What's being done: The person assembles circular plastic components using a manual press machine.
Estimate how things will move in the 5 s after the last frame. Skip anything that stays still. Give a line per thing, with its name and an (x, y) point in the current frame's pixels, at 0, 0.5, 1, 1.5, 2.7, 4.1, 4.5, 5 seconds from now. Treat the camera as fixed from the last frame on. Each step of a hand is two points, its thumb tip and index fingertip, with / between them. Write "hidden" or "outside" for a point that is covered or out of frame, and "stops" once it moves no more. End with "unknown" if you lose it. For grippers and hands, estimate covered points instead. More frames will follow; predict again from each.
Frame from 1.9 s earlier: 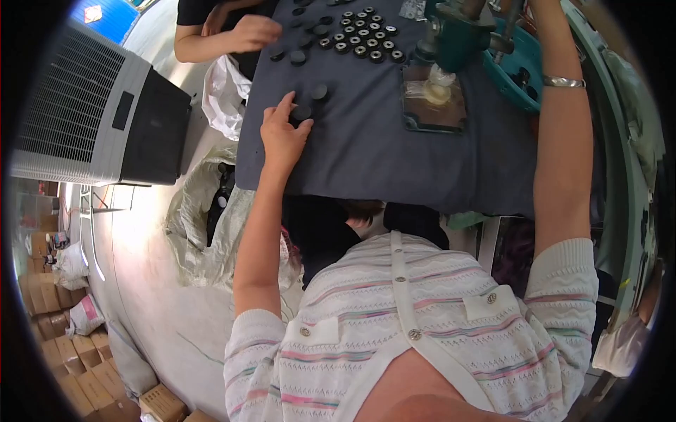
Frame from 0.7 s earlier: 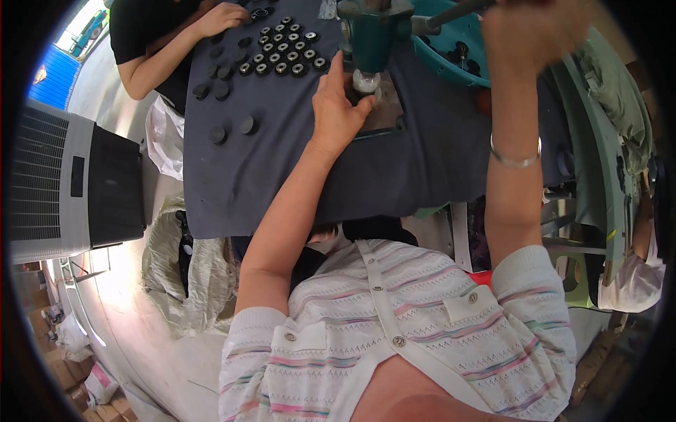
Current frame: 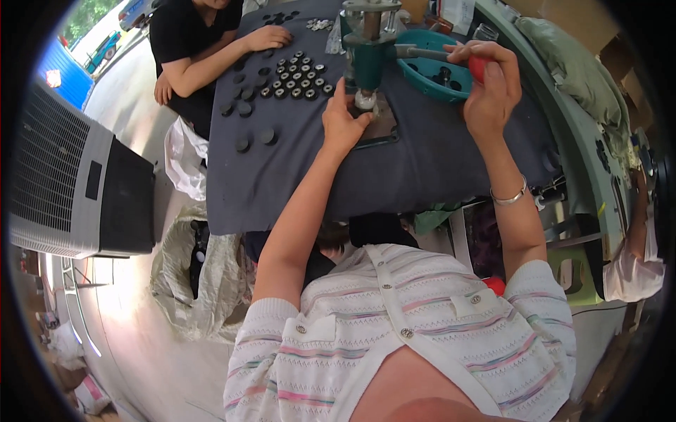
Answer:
metal press lever with red knob: (441, 56) (438, 94) (438, 20) (412, 23) (412, 38) (436, 85) (438, 42) (417, 10)
round black plastic component: (360, 110) (363, 113) (321, 121) hidden hidden hidden hidden hidden
round black plastic component: (243, 143) (243, 143) (243, 143) (243, 143) (358, 108) (362, 107) (359, 108) (180, 244)
left hand: (370, 116)/(343, 78) (369, 111)/(344, 74) (327, 128)/(307, 102) (228, 173)/(200, 155) (363, 118)/(350, 81) (368, 117)/(348, 76) (369, 113)/(346, 78) (186, 237)/(173, 235)
right hand: (492, 65)/(473, 53) (469, 155)/(463, 142) outside outside outside (464, 149)/(462, 131) (483, 27)/(468, 13) outside

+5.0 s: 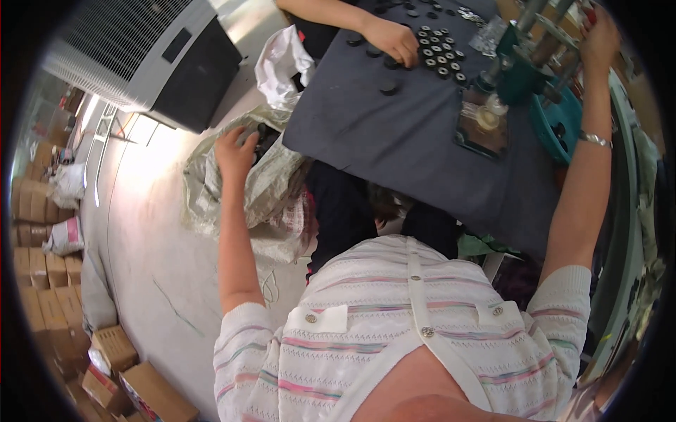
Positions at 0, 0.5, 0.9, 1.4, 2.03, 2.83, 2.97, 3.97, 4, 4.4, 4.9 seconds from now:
metal press lever with red knob: (571, 65) (567, 74) (558, 79) (560, 83) (570, 123) (569, 71) (564, 70) (558, 82) (559, 84) (560, 85) (578, 97)
round black plastic component: (389, 87) (384, 88) (408, 88) (485, 117) (481, 117) (332, 96) (264, 125) hidden hidden hidden hidden
round black plastic component: hidden (395, 63) (395, 63) (395, 63) (395, 63) (395, 63) (395, 63) (412, 83) (427, 89) (484, 118) (482, 118)
left hand: (252, 135)/(240, 127) (384, 98)/(382, 67) (403, 98)/(405, 66) (482, 125)/(493, 90) (480, 125)/(486, 82) (354, 105)/(347, 86) (276, 122)/(268, 109) (413, 92)/(407, 56) (425, 100)/(421, 61) (483, 125)/(489, 85) (480, 126)/(481, 84)

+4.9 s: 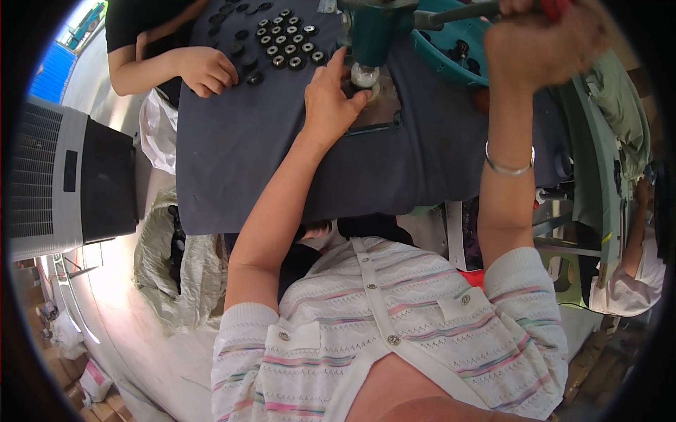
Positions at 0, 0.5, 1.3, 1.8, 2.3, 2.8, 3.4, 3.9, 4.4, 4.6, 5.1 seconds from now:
metal press lever with red knob: (472, 12) (463, 67) outside outside outside outside (440, 3) (440, 4) (436, 4) (437, 2) (485, 15)
round black plastic component: (359, 90) (359, 85) (177, 180) hidden hidden hidden hidden hidden hidden hidden hidden
round black plastic component: (254, 78) (254, 78) (254, 78) (256, 76) (254, 78) (287, 95) (292, 89) (306, 91) (360, 86) (361, 86) (367, 87)
left hand: (365, 95)/(344, 48) (369, 96)/(345, 45) (189, 168)/(176, 157) (259, 79)/(250, 62) (258, 80)/(259, 71) (291, 103)/(293, 87) (297, 101)/(275, 62) (310, 102)/(289, 65) (365, 95)/(346, 51) (366, 96)/(347, 51) (375, 92)/(352, 46)

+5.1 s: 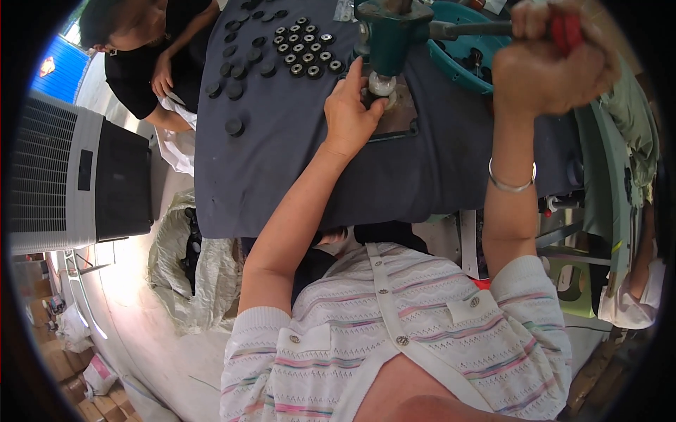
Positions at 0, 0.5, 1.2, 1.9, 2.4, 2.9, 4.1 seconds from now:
metal press lever with red knob: (484, 28) (461, 85) (489, 20) (459, 8) (422, 15) (449, 21) (501, 114)
round black plastic component: (375, 99) (365, 108) (351, 95) (352, 96) (341, 121) (359, 121) (359, 115)
left hand: (383, 103)/(359, 59) (355, 109)/(342, 61) (357, 101)/(339, 66) (360, 103)/(344, 64) (354, 132)/(341, 84) (367, 134)/(348, 72) (371, 123)/(346, 63)
right hand: (599, 50)/(583, 21) (499, 186)/(503, 162) outside unknown

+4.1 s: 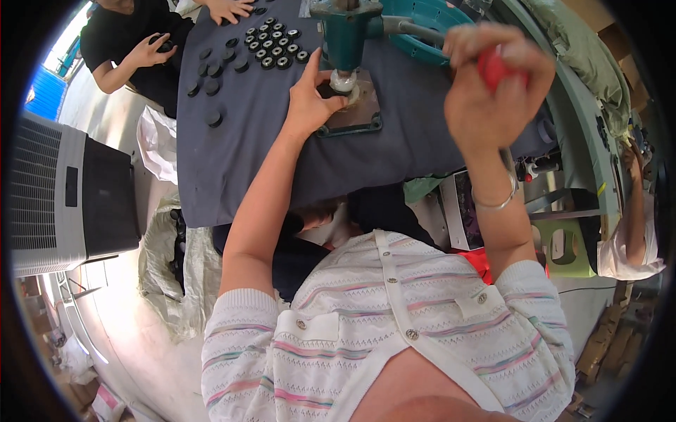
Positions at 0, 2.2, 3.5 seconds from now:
metal press lever with red knob: (438, 38) outside (432, 30)
round black plastic component: (213, 118) (246, 104) (339, 93)
left hand: (344, 101)/(317, 50) (258, 110)/(231, 86) (348, 99)/(327, 58)
right hand: (512, 75)/(502, 56) outside (525, 54)/(516, 20)

